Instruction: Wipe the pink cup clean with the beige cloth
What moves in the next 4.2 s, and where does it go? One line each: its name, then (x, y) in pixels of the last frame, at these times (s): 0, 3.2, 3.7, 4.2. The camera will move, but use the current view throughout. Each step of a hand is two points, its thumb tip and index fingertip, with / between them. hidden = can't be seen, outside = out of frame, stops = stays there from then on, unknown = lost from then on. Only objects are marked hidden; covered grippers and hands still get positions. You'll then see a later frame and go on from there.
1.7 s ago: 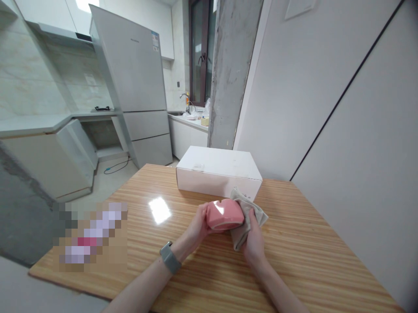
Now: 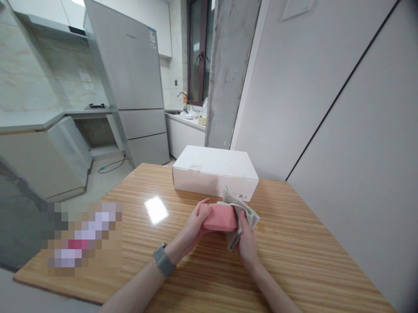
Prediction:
pink cup: (220, 217) (223, 225) (221, 225) (220, 227)
left hand: (209, 204)/(211, 200) (221, 224)/(216, 199) (213, 210)/(224, 212) (216, 213)/(226, 219)
right hand: (241, 209)/(235, 204) (249, 212)/(246, 206) unknown

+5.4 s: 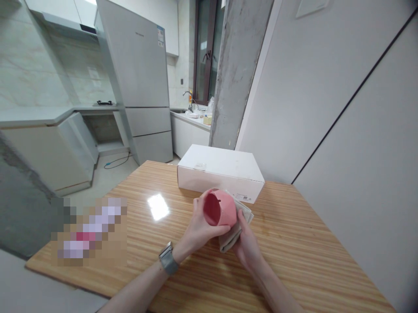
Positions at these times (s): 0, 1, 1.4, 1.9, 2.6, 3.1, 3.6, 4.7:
pink cup: (219, 210) (225, 219) (220, 214) (227, 221) (278, 228) stops
beige cloth: (238, 222) (249, 216) (272, 231) (303, 301) (310, 300) stops
right hand: (239, 207)/(225, 204) (251, 205)/(239, 200) (289, 222)/(274, 216) (313, 279)/(298, 281) (318, 270)/(319, 254) (320, 272)/(318, 258) (344, 287)/(336, 272) (236, 277)/(236, 289)

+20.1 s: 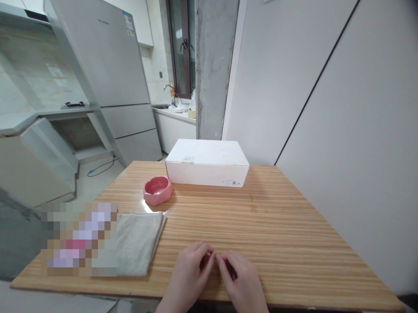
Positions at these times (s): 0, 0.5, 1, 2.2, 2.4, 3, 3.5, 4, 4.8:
pink cup: (158, 190) (158, 190) hidden hidden (207, 192) (206, 193) (206, 193) (207, 192) (221, 202)
beige cloth: (132, 243) (132, 243) (132, 243) (132, 243) (132, 243) (132, 241) (206, 248) (253, 249) (239, 188)
left hand: (212, 255)/(215, 263) (174, 196)/(162, 180) unknown
right hand: (219, 257)/(216, 268) (220, 257)/(219, 270) (220, 257)/(219, 270) (221, 258)/(219, 268) (221, 259)/(219, 268) (217, 255)/(218, 268) (229, 235)/(214, 243) (260, 233)/(256, 231) (239, 186)/(234, 185)

